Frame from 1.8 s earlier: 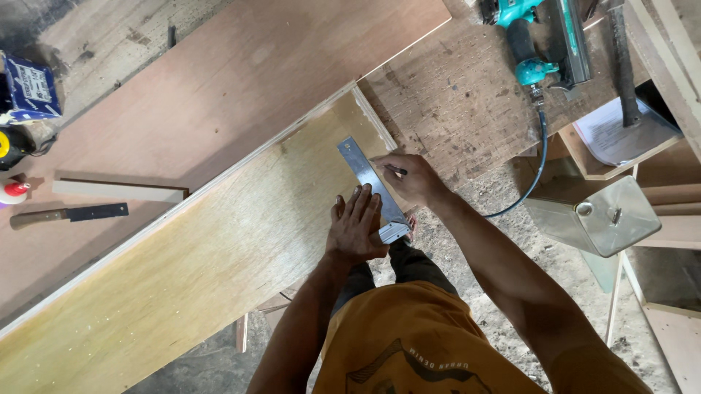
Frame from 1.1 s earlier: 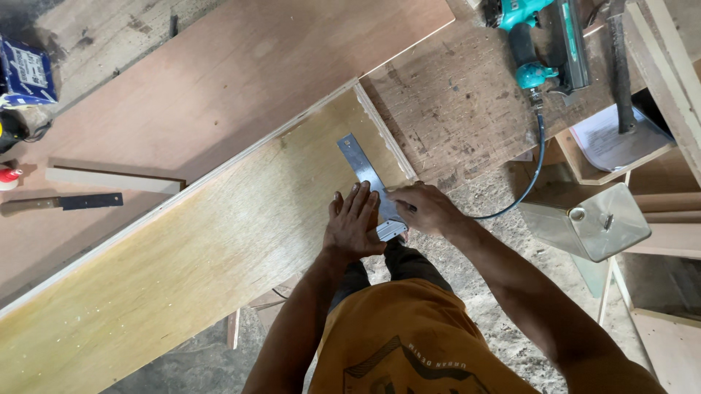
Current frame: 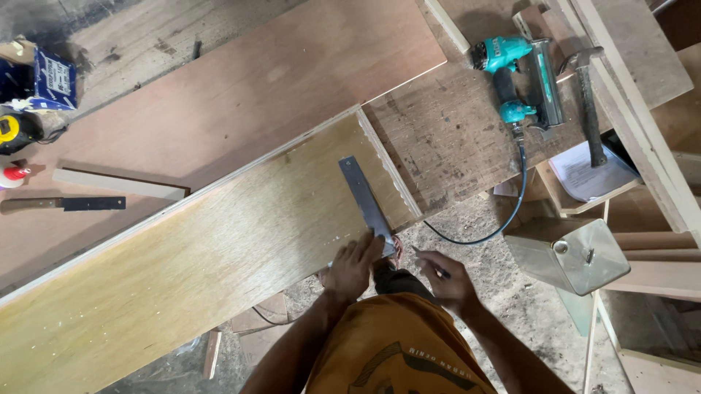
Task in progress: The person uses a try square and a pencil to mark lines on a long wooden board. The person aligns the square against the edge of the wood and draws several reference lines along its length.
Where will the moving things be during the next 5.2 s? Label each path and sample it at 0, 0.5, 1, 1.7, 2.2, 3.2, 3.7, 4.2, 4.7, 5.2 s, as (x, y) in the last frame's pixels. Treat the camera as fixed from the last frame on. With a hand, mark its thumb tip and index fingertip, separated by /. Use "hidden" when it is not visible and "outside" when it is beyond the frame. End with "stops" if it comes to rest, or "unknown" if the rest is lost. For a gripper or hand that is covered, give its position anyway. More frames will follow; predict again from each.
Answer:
metal try square: (367, 205) (273, 277) (206, 364) outside outside outside outside outside outside outside
dark pencil: (434, 266) (362, 286) (260, 366) outside outside hidden hidden hidden outside outside
left hand: (371, 264)/(379, 240) (318, 320)/(297, 301) outside/(236, 384) outside outside outside outside outside outside outside
right hand: (420, 265)/(410, 259) (345, 292)/(342, 286) (242, 384)/(247, 383) outside outside outside outside outside outside outside

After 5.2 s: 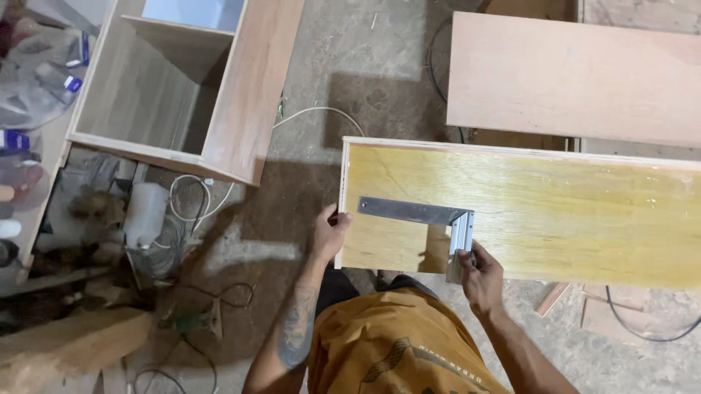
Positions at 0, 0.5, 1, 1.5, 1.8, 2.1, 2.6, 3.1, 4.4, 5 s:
metal try square: (422, 213) (409, 213) (408, 216) (404, 212) (404, 213) (403, 215) (401, 210) (381, 213) (383, 215) (405, 215)
dark pencil: (473, 259) (459, 244) (452, 250) (452, 250) (452, 252) (452, 252) (434, 213) (400, 192) (398, 194) (456, 237)
left hand: (350, 216)/(335, 206) (361, 211)/(349, 200) (359, 209)/(344, 199) (350, 211)/(339, 194) (350, 208)/(335, 193) (351, 213)/(341, 198) (352, 214)/(342, 199) (350, 214)/(339, 199) (352, 216)/(343, 199) (353, 217)/(344, 204)
right hand: (460, 249)/(463, 240) (451, 248)/(453, 227) (438, 259)/(446, 239) (435, 253)/(446, 238) (434, 255)/(446, 240) (435, 254)/(446, 241) (431, 215)/(435, 199) (383, 196)/(387, 194) (384, 197)/(385, 195) (428, 233)/(455, 225)

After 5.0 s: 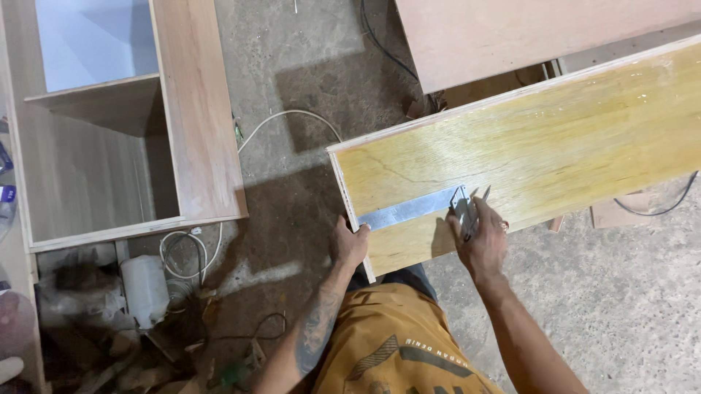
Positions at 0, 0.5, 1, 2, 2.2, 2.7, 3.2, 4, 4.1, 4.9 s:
metal try square: (417, 207) (407, 168) (399, 152) (399, 154) (396, 154) (381, 161) (379, 163) (378, 165) (378, 164) (398, 155)
dark pencil: (478, 212) (463, 177) (453, 161) (453, 162) (452, 162) (395, 134) (394, 136) (392, 139) (394, 139) (461, 164)
left hand: (364, 227)/(350, 216) (358, 196)/(328, 189) (352, 176)/(324, 174) (350, 172)/(328, 171) (350, 172)/(327, 173) (350, 170)/(325, 169) (351, 170)/(327, 170) (354, 175)/(332, 174) stops
right hand: (448, 218)/(473, 200) (446, 176)/(455, 165) (438, 160)/(444, 150) (435, 167)/(446, 151) (435, 169)/(448, 150) (373, 138)/(375, 140) (376, 141)/(378, 141) (371, 146)/(375, 145) (372, 145)/(376, 143) (439, 160)/(456, 149)

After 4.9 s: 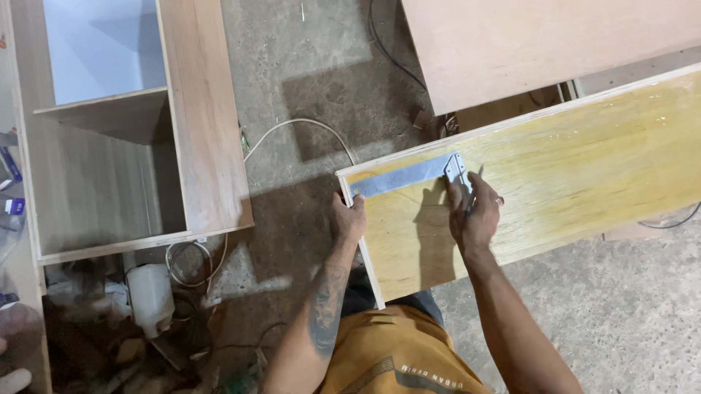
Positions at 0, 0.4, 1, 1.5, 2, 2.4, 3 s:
metal try square: (409, 176) (439, 201) (414, 249) (399, 257) (403, 259) (401, 256) (404, 251)
dark pencil: (475, 189) (500, 247) (453, 299) (448, 302) (455, 300) (452, 298) (453, 294)
left hand: (362, 195)/(340, 192) (357, 214)/(329, 203) (424, 311)/(416, 320) (417, 308)/(422, 311) (419, 296)/(414, 289) (416, 290)/(411, 280) (414, 283)/(411, 275)
right hand: (452, 185)/(469, 174) (467, 243)/(491, 227) (448, 302)/(443, 292) (450, 312)/(435, 300) (447, 306)/(444, 297) (448, 301)/(445, 297) (450, 298)/(444, 293)

